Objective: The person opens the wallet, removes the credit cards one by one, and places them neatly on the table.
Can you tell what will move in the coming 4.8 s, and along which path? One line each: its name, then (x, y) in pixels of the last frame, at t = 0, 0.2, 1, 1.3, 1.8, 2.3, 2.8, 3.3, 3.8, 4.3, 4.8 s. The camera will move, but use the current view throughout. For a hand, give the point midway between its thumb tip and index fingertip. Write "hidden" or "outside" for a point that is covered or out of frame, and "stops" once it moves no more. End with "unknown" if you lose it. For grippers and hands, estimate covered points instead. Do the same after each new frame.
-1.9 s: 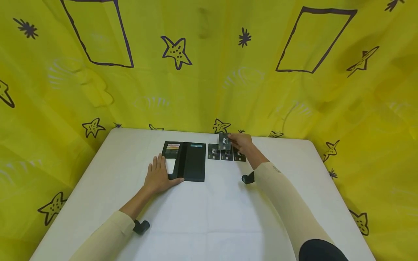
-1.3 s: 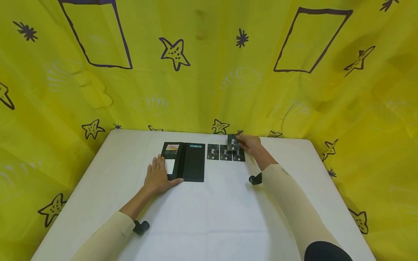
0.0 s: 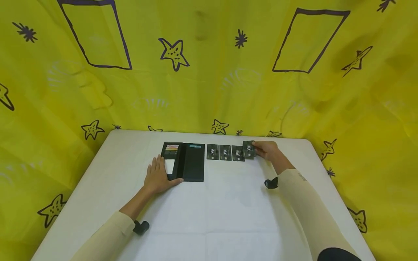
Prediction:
right hand: (256, 143) (259, 145) (261, 149) (260, 149) (259, 149) (261, 149) (257, 146) (258, 148) (258, 145) (245, 141) (230, 141)

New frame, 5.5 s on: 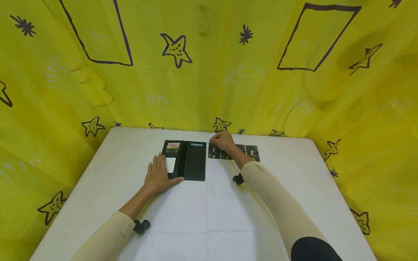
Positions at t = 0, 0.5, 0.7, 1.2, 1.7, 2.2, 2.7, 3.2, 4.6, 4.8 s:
light blue card: (197, 144) (197, 144) (197, 144) (197, 144) (197, 144) (196, 143) (196, 142) (197, 141) (198, 137) (201, 136)
right hand: (214, 141) (208, 142) (207, 143) (206, 144) (206, 145) (205, 143) (206, 139) (206, 139) (208, 133) (212, 131)

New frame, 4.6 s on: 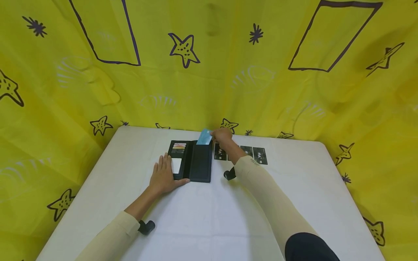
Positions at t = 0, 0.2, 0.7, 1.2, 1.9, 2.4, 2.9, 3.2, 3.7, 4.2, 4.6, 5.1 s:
light blue card: (204, 138) (208, 137) (211, 138) (214, 141) (221, 146) (231, 144) (244, 146) (251, 146) (263, 150) (271, 154) (274, 155) (275, 157)
right hand: (215, 134) (218, 132) (222, 134) (223, 135) (231, 138) (239, 137) (252, 137) (260, 139) (271, 142) (277, 147) (281, 147) (281, 150)

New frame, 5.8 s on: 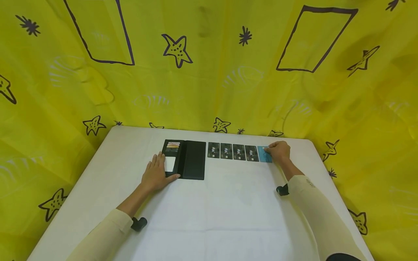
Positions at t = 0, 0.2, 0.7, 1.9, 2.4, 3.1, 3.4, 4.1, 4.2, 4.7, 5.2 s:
right hand: (271, 148) (270, 149) (270, 148) (270, 144) (243, 139) (205, 146) (195, 149) (185, 150) (184, 150) (182, 150) (181, 150)

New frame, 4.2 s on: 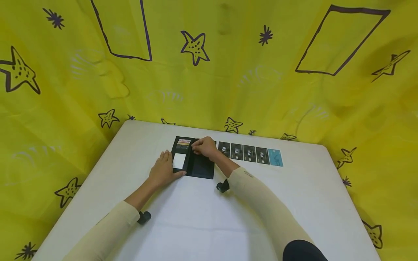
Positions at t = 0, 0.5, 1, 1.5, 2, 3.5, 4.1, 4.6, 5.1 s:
right hand: (195, 148) (193, 148) (192, 148) (192, 149) (192, 149) (192, 146) (190, 144) (189, 144) (190, 138)

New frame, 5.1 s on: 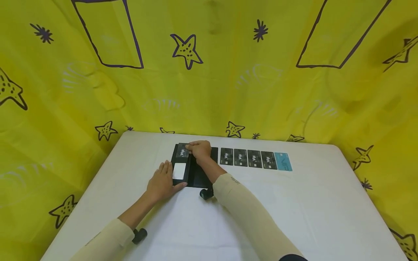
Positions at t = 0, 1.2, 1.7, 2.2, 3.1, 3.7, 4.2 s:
black VIP card: (184, 151) (193, 149) (201, 156) (210, 162) (226, 171) (225, 174) (226, 176)
right hand: (190, 145) (202, 141) (209, 147) (219, 154) (233, 163) (232, 167) (234, 172)

